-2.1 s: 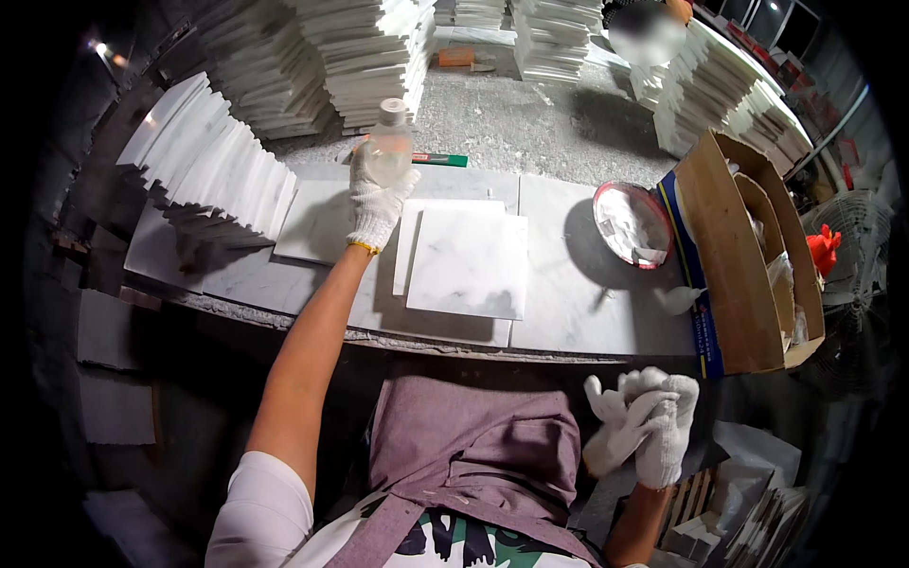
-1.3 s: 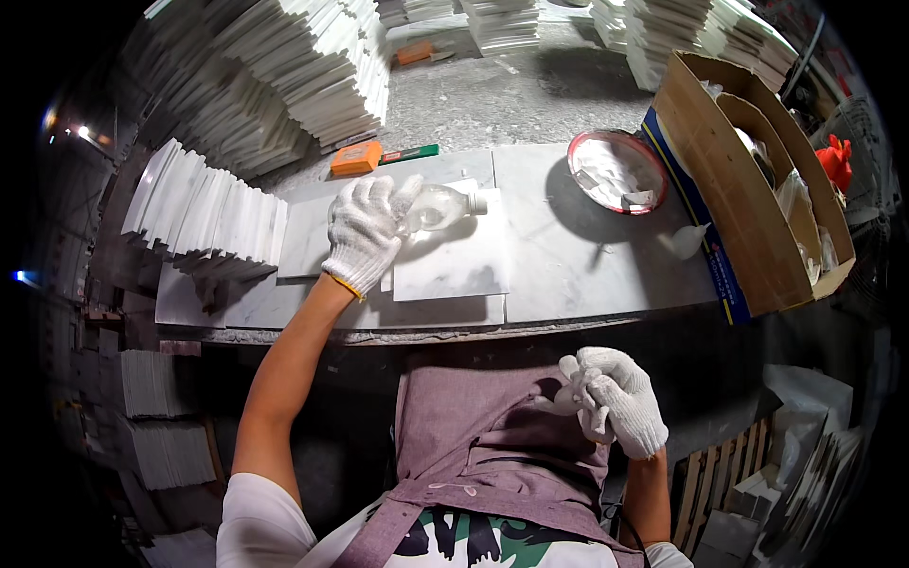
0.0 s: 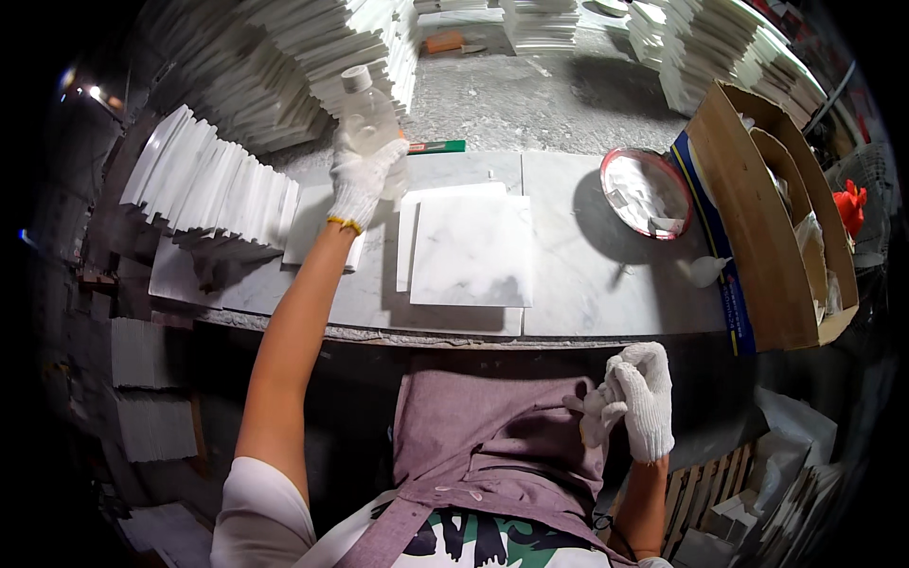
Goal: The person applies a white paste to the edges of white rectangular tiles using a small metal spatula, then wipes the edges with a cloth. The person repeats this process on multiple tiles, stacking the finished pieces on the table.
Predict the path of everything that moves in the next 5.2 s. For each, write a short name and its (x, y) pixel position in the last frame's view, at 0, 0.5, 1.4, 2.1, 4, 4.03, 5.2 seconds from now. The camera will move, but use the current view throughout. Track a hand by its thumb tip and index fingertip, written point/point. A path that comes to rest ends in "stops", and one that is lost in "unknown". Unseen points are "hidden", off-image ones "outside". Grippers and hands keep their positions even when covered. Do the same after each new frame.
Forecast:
clear plastic bottle: (368, 121) (392, 125) (395, 138) stops
loose white wiping glove: (598, 409) (602, 376) (536, 285) (543, 279) (573, 271) (572, 267) (567, 278)
white marble tile: (472, 251) (472, 251) (470, 250) (476, 245) (496, 234) stops
left hand: (400, 149)/(364, 124) (432, 152)/(383, 124) (480, 286)/(489, 266) (478, 285)/(485, 265) (498, 281)/(502, 260) stops
right hand: (620, 368)/(628, 359) (612, 335)/(619, 321) (542, 257)/(530, 235) (536, 257)/(541, 232) (555, 232)/(548, 218) (556, 227)/(548, 213) (556, 239)/(546, 223)

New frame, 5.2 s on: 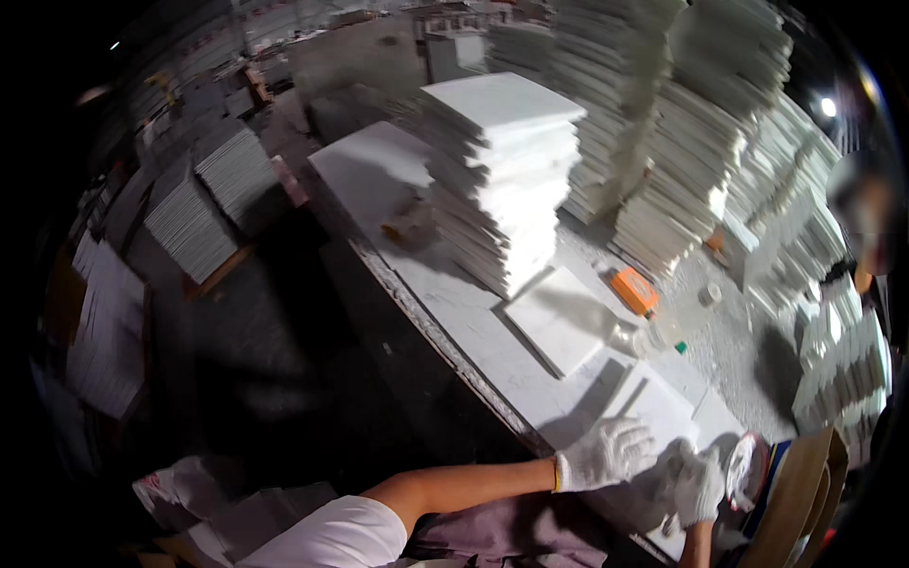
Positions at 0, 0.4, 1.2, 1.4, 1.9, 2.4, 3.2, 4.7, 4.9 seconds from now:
clear plastic bottle: (676, 321) (676, 321) (676, 321) (676, 321) (676, 321) (676, 321) (674, 312) (669, 381) (672, 377)
loose white wiping glove: (666, 486) (659, 467) (680, 444) (661, 476) (678, 444) (656, 517) (648, 519) (648, 508) (649, 510)
left hand: (632, 465)/(651, 451) (621, 461)/(643, 452) (619, 466)/(642, 453) (616, 460)/(640, 451) (614, 460)/(642, 453) (634, 374)/(637, 327) (670, 335)/(666, 283) (656, 362)/(682, 358) (658, 360)/(684, 352)
right hand: (682, 457)/(683, 442) (671, 456)/(673, 448) (686, 439)/(686, 433) (665, 461)/(670, 458) (679, 438)/(683, 436) (682, 496)/(691, 476) stops

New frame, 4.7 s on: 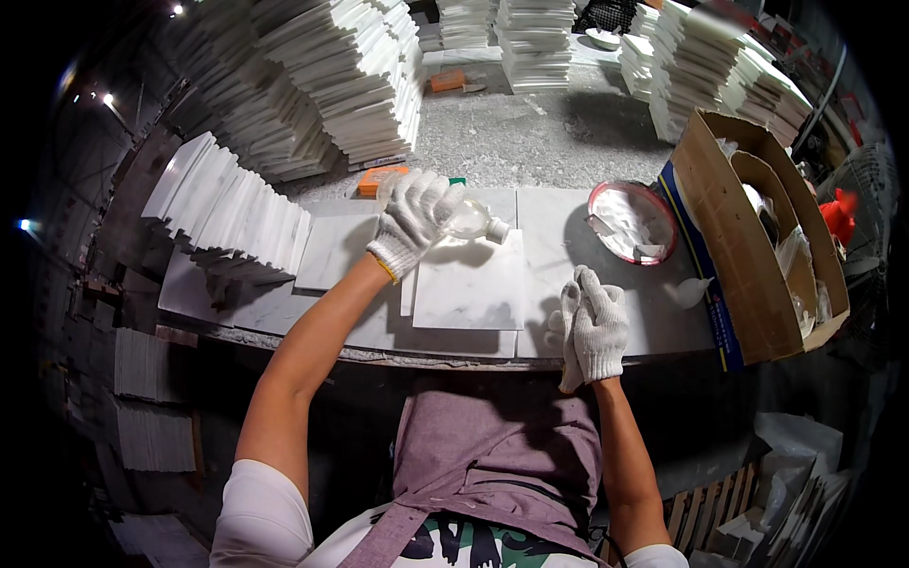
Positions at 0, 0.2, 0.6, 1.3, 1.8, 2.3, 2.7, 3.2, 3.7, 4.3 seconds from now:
clear plastic bottle: (457, 219) (457, 213) (401, 157) (428, 166) (396, 183) stops
loose white wiping glove: (568, 335) (569, 336) (571, 335) (592, 328) (593, 341) (577, 334) (577, 334) (538, 308) (540, 286) (545, 315)
left hand: (448, 212)/(459, 190) (448, 210)/(458, 184) (430, 185)/(392, 158) (452, 184)/(407, 160) (457, 240)/(415, 196) (494, 342)/(507, 299) (487, 334)/(498, 299) (490, 328)/(496, 300) stops
right hand: (585, 300)/(585, 274) (588, 300)/(587, 273) (588, 301)/(587, 271) (591, 281)/(588, 270) (591, 290)/(586, 267) (590, 302)/(588, 278) (587, 296)/(586, 275) (535, 282)/(526, 267) (532, 250)/(526, 240) (541, 281)/(535, 265)

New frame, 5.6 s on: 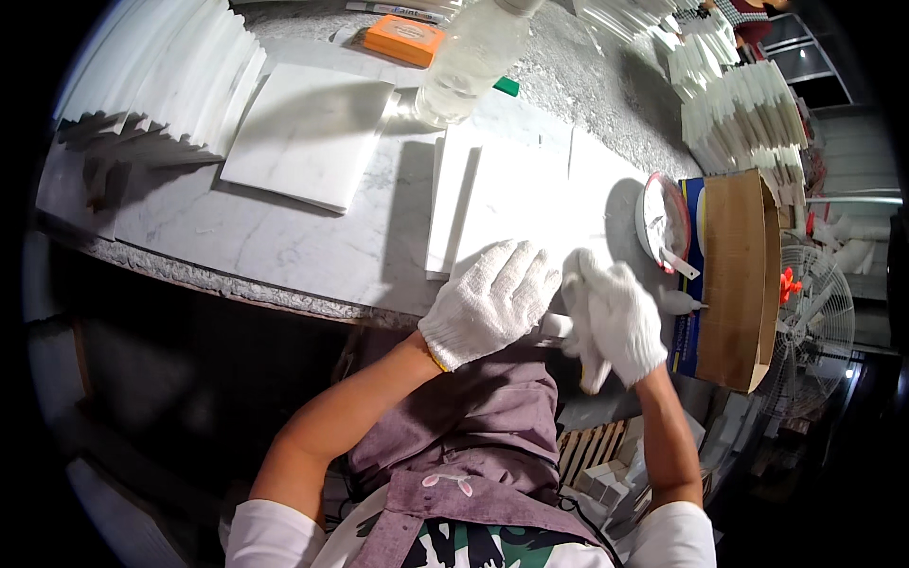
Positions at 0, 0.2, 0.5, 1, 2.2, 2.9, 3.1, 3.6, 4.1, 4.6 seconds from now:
loose white wiping glove: (582, 321) (581, 268) (583, 320) (578, 307) (594, 310) (586, 284) (587, 331) (588, 280) (582, 335) (585, 292)
right hand: (593, 286)/(584, 255) (601, 231)/(589, 201) (593, 271)/(589, 253) (584, 269)/(570, 238) (600, 270)/(591, 252) (598, 240)/(592, 237) (592, 281)/(588, 268) (595, 243)/(594, 247) (581, 277)/(583, 268) (600, 250)/(589, 248)

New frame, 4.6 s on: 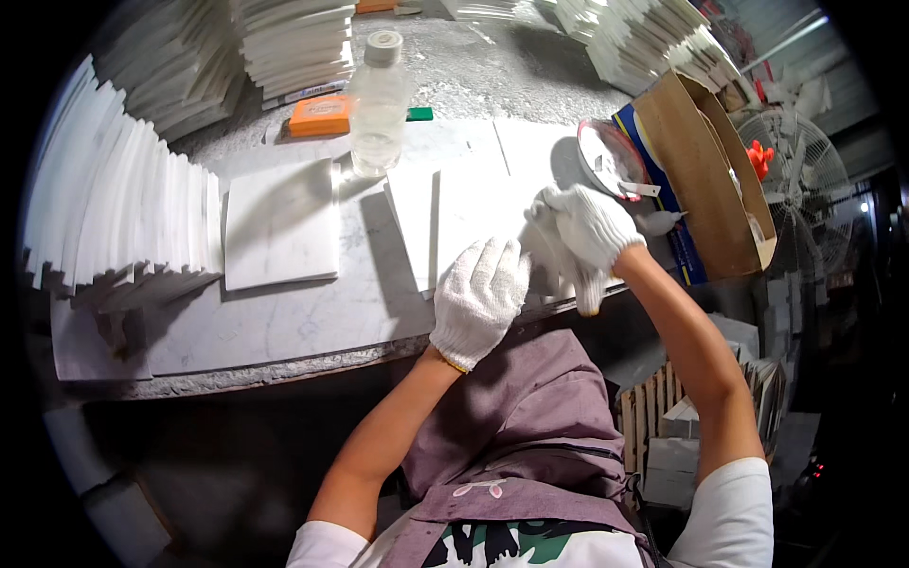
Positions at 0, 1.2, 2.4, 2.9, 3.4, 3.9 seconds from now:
loose white wiping glove: (568, 256) (571, 284) (431, 58) stops
white marble tile: (487, 231) (488, 234) (483, 230) (476, 240) (469, 240) (462, 236)
left hand: (514, 277)/(525, 257) (513, 282)/(522, 257) (494, 285)/(501, 270) (474, 292)/(501, 261) (458, 292)/(484, 256) (462, 283)/(485, 250)
right hand: (557, 214)/(549, 217) (566, 243)/(554, 239) (512, 260)/(502, 245) (598, 305)/(604, 276) (529, 366)/(518, 349) (530, 362)/(515, 347)

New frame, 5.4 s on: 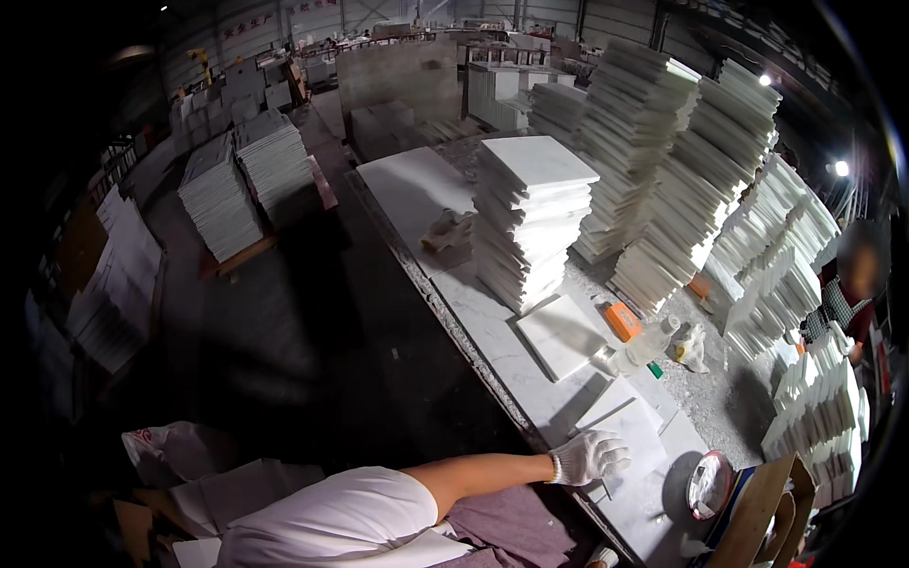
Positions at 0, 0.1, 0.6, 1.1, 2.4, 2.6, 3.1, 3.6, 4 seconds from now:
right hand: (614, 525)/(610, 537) (615, 522)/(613, 533) (618, 515)/(619, 523) (618, 510)/(621, 516) (617, 505)/(624, 508) (617, 505)/(624, 508) (613, 509)/(622, 510) (608, 512)/(618, 511) (610, 519)/(621, 518)

